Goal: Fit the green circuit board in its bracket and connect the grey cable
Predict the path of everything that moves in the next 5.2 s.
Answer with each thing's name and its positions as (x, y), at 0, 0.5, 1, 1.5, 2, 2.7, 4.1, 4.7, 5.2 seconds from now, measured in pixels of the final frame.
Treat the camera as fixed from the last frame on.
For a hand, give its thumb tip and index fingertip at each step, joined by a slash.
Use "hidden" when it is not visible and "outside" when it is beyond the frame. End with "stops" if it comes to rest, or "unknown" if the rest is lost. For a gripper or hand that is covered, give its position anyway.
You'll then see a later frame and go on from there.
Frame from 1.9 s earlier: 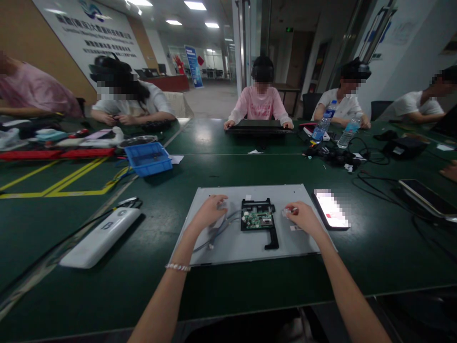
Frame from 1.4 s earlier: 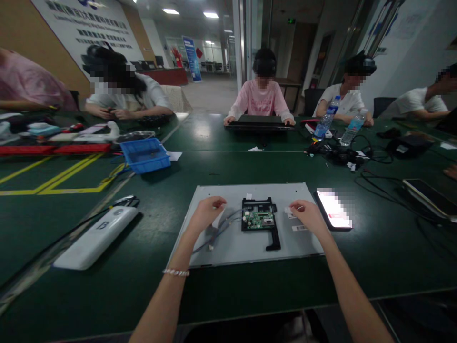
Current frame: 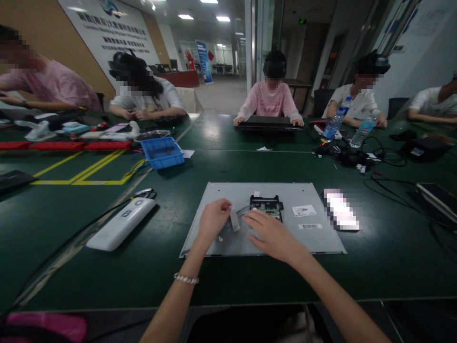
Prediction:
short white tape strip: (298, 212) (298, 212) (298, 212) (298, 212) (293, 206) (291, 206) (291, 205) (288, 209) (287, 211)
left hand: (230, 209)/(233, 207) (233, 226)/(237, 214) (236, 229)/(236, 212) (241, 228)/(238, 210) (255, 194)/(256, 187) (252, 186)/(256, 186) (257, 181)/(257, 180) (274, 218)/(276, 210) (276, 220)/(276, 210)
right hand: (252, 235)/(244, 219) (232, 262)/(231, 238) (226, 281)/(229, 245) (303, 212)/(301, 205) (299, 203)/(295, 202) (296, 203)/(293, 202) (295, 202)/(290, 200) (294, 207)/(288, 204) (292, 209)/(290, 208)

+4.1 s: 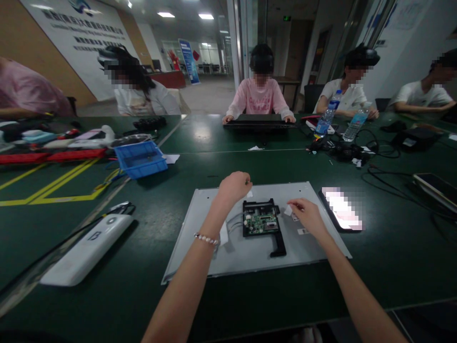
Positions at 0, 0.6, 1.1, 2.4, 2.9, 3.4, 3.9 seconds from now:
short white tape strip: (288, 210) (286, 215) (285, 217) (282, 222) (282, 221) (282, 222) (281, 225)
left hand: (249, 186)/(249, 185) (272, 229)/(273, 218) (274, 230)/(273, 218) (276, 235)/(280, 225) (275, 234)/(281, 224) (276, 235)/(283, 225) (221, 220)/(225, 212)
right hand: (293, 206)/(288, 205) (292, 212)/(286, 209) (291, 215)/(289, 214) (287, 223)/(283, 219) (287, 221)/(283, 219) (286, 218)/(284, 215) (284, 223)/(280, 218)

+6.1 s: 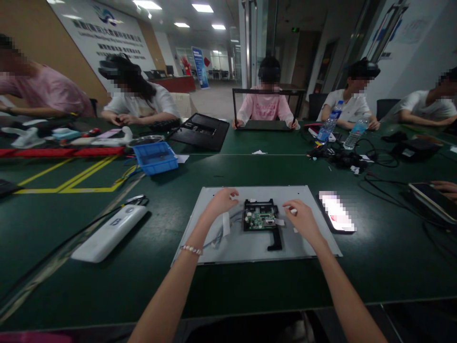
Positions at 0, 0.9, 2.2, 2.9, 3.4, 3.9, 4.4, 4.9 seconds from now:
long white tape strip: (226, 224) (224, 227) (225, 228) (223, 225) (220, 217) (221, 212) stops
short white tape strip: (280, 222) (280, 222) (280, 222) (280, 222) (288, 215) hidden hidden hidden
left hand: (235, 201)/(238, 197) (218, 217)/(221, 217) (225, 235)/(227, 222) (230, 241)/(232, 228) (220, 224)/(224, 223) stops
right hand: (288, 210)/(283, 208) (230, 251)/(225, 232) (218, 291)/(225, 247) (288, 220)/(287, 214) (294, 216)/(292, 215) (276, 208)/(274, 204) (249, 204)/(250, 196) (285, 203)/(279, 202)

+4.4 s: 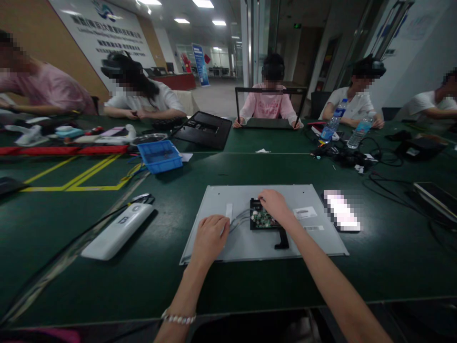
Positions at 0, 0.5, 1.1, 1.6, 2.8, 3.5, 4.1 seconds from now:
left hand: (228, 224)/(231, 224) (229, 223)/(233, 223) (242, 217)/(245, 216) (263, 212)/(262, 194) (264, 222)/(261, 197) stops
right hand: (256, 202)/(257, 194) (292, 201)/(285, 200) (298, 217)/(292, 210) (299, 208)/(296, 208) (289, 200)/(286, 201) (290, 207)/(287, 202) (281, 196)/(278, 196)

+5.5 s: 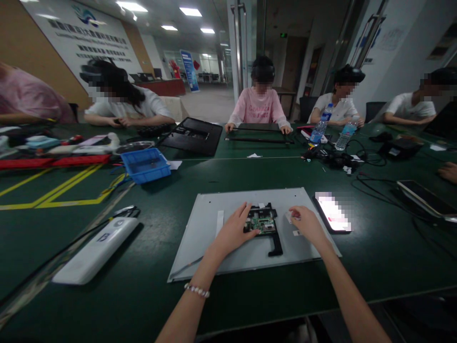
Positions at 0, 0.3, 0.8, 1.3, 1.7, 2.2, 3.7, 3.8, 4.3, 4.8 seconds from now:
long white tape strip: (220, 222) (220, 222) (220, 222) (220, 222) (220, 222) (220, 222) (223, 226) (225, 224) (227, 233) (227, 233)
short white tape strip: (289, 215) (291, 217) (280, 220) (277, 223) (277, 222) (277, 223) hidden hidden (281, 227) (281, 227)
left hand: (258, 231)/(252, 204) (258, 231)/(252, 204) (264, 229)/(271, 214) (272, 234)/(278, 226) (272, 234)/(278, 223) (272, 235)/(278, 226) (218, 214)/(220, 214) (217, 214)/(219, 215) (220, 226)/(220, 215) (227, 239)/(231, 230)
right hand: (294, 218)/(289, 211) (291, 217)/(288, 216) (284, 220)/(281, 215) (279, 225)/(276, 216) (281, 223)/(277, 216) (282, 224)/(277, 220) (274, 233)/(268, 219) (273, 232)/(266, 219) (236, 265)/(229, 247) (228, 291)/(225, 254)

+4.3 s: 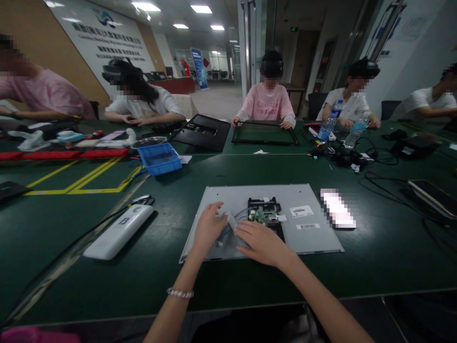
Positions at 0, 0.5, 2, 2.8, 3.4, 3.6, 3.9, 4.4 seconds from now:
long white tape strip: (232, 221) (232, 221) (234, 223) (224, 211) stops
left hand: (225, 215)/(226, 205) (232, 228)/(236, 220) (237, 230)/(238, 216) (225, 224)/(230, 221) (225, 222)/(228, 220) (226, 222)/(229, 219) (227, 223)/(231, 219) (228, 225)/(233, 221)
right hand: (240, 250)/(234, 234) (232, 271)/(229, 240) (274, 205)/(269, 200) (280, 199)/(275, 196) (292, 214)/(289, 213) (296, 214)/(294, 214) (286, 203)/(283, 199) (268, 195)/(269, 197)

